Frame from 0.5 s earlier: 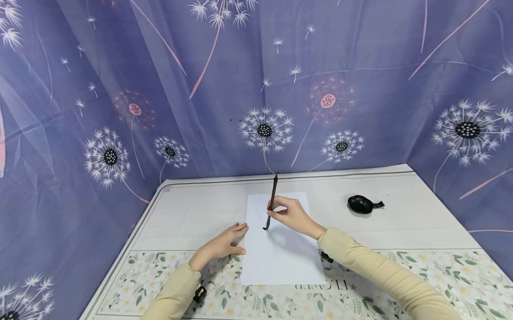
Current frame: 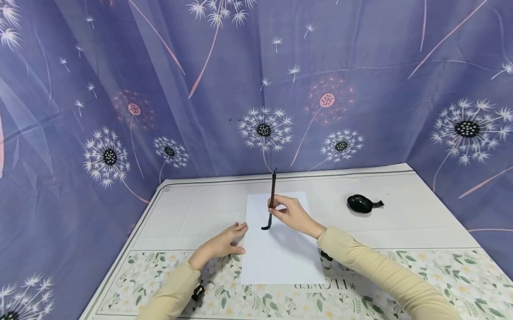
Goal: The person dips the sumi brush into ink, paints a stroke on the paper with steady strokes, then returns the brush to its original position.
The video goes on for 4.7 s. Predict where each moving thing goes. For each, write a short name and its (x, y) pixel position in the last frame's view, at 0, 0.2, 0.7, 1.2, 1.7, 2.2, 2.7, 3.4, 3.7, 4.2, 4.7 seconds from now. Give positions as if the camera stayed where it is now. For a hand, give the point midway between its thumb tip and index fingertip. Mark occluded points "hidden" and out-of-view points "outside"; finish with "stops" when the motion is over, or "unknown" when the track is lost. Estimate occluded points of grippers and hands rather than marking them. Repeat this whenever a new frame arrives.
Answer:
dark sumi calligraphy brush: (272, 200) (273, 199) (280, 197) (285, 194) (291, 188) (304, 173) (311, 174) (316, 175) (318, 175) (322, 177) (324, 178)
right hand: (271, 208) (273, 208) (280, 205) (286, 204) (292, 196) (302, 181) (306, 181) (310, 183) (313, 184) (317, 185) (319, 187)

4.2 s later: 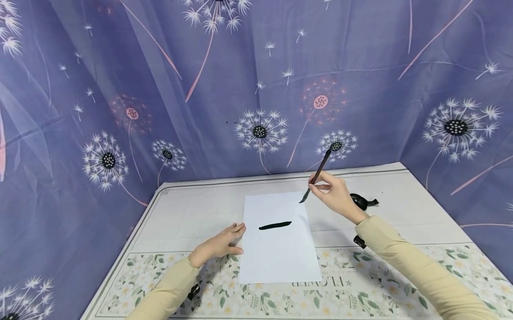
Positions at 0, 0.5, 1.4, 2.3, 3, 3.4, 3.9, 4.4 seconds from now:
dark sumi calligraphy brush: (316, 176) (318, 177) (324, 179) (330, 183) (336, 186) (337, 189) (339, 192) (342, 195)
right hand: (312, 184) (314, 185) (320, 188) (328, 189) (333, 191) (336, 191) (340, 193) (342, 195)

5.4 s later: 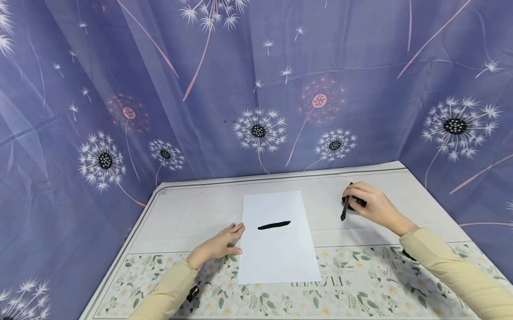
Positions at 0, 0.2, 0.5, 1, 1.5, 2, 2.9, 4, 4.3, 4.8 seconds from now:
dark sumi calligraphy brush: (347, 201) (348, 201) (349, 202) (350, 203) (357, 204) (363, 206) (370, 212) (382, 223) (384, 226) (385, 229)
right hand: (348, 196) (349, 196) (350, 197) (352, 198) (358, 199) (361, 201) (368, 205) (377, 215) (381, 219) (380, 219)

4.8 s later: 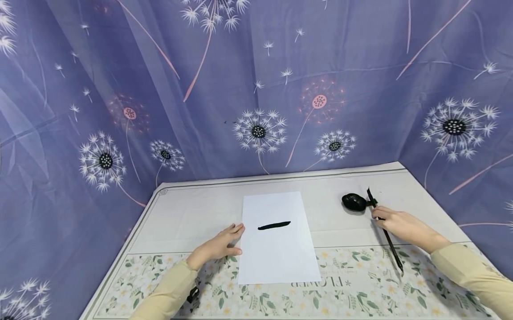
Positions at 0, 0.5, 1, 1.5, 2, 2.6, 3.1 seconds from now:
right hand: (379, 219) (382, 225) (381, 226) (381, 229) (379, 230) (381, 226) (381, 221)

